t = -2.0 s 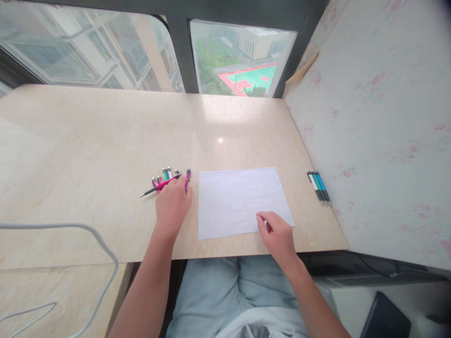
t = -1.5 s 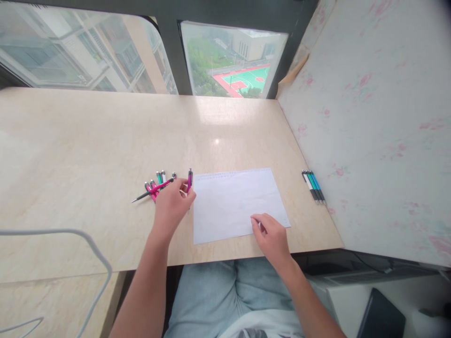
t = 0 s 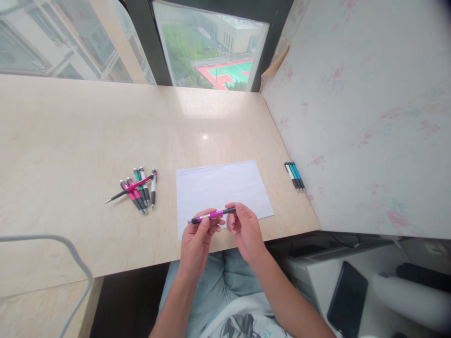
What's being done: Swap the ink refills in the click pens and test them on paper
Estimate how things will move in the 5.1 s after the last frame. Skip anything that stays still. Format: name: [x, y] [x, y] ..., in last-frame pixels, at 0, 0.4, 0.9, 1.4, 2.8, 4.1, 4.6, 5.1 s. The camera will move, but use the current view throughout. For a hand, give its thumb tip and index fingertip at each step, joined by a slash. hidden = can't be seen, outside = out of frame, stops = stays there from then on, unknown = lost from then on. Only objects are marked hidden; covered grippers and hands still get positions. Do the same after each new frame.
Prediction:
left hand: [207, 219]/[213, 212] [206, 217]/[210, 212] [207, 215]/[212, 214] [208, 218]/[212, 218] [202, 215]/[207, 212] [206, 210]/[210, 207] stops
right hand: [239, 204]/[227, 209] [237, 205]/[224, 210] [238, 208]/[225, 213] [236, 215]/[222, 219] [265, 267]/[259, 274] [359, 335]/outside [357, 333]/outside [353, 334]/outside

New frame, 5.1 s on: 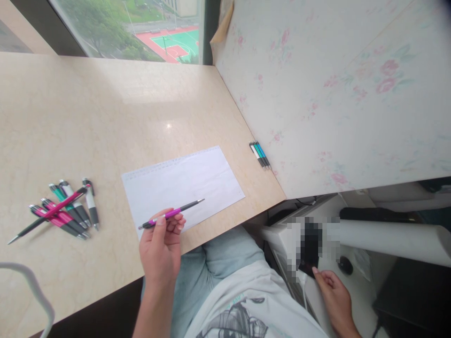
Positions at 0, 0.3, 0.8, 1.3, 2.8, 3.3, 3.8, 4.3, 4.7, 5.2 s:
right hand: [314, 273]/[320, 283] [324, 272]/[326, 282] [323, 267]/[325, 278] [294, 255]/[296, 266] [206, 199]/[196, 201] [202, 206]/[197, 206] [201, 207]/[199, 208] [205, 204]/[201, 210] [205, 209]/[200, 201] [205, 211]/[201, 205]

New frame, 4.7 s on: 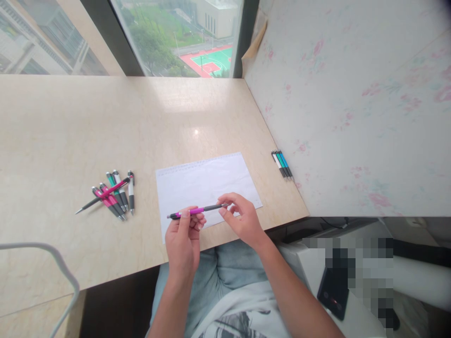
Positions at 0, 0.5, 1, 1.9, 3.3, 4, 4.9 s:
black pen grip section: [212, 207] [215, 208] [215, 209] [217, 209] [220, 209] [221, 208] [227, 208]
right hand: [222, 209]/[218, 201] [222, 212]/[219, 206] [223, 208]/[220, 213] [224, 212]/[220, 209] [226, 213]/[219, 210] [229, 211]/[223, 209] [236, 210]/[229, 209]

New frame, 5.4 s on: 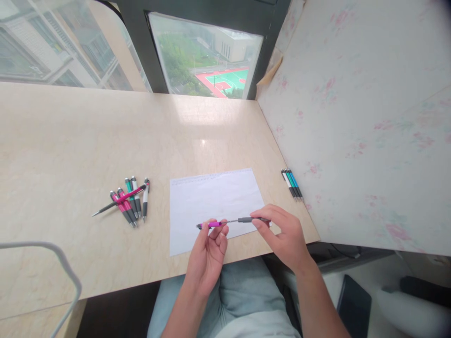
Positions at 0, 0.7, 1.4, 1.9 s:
purple click pen barrel: [212, 224] [206, 222] [202, 220] [196, 217]
black pen grip section: [249, 220] [269, 209] [250, 201] [231, 207]
left hand: [209, 227]/[213, 223] [203, 225]/[206, 220] [200, 220]/[202, 216] [193, 217]/[197, 214]
right hand: [257, 223]/[252, 222] [273, 211]/[269, 207] [255, 206]/[252, 203] [236, 210]/[231, 203]

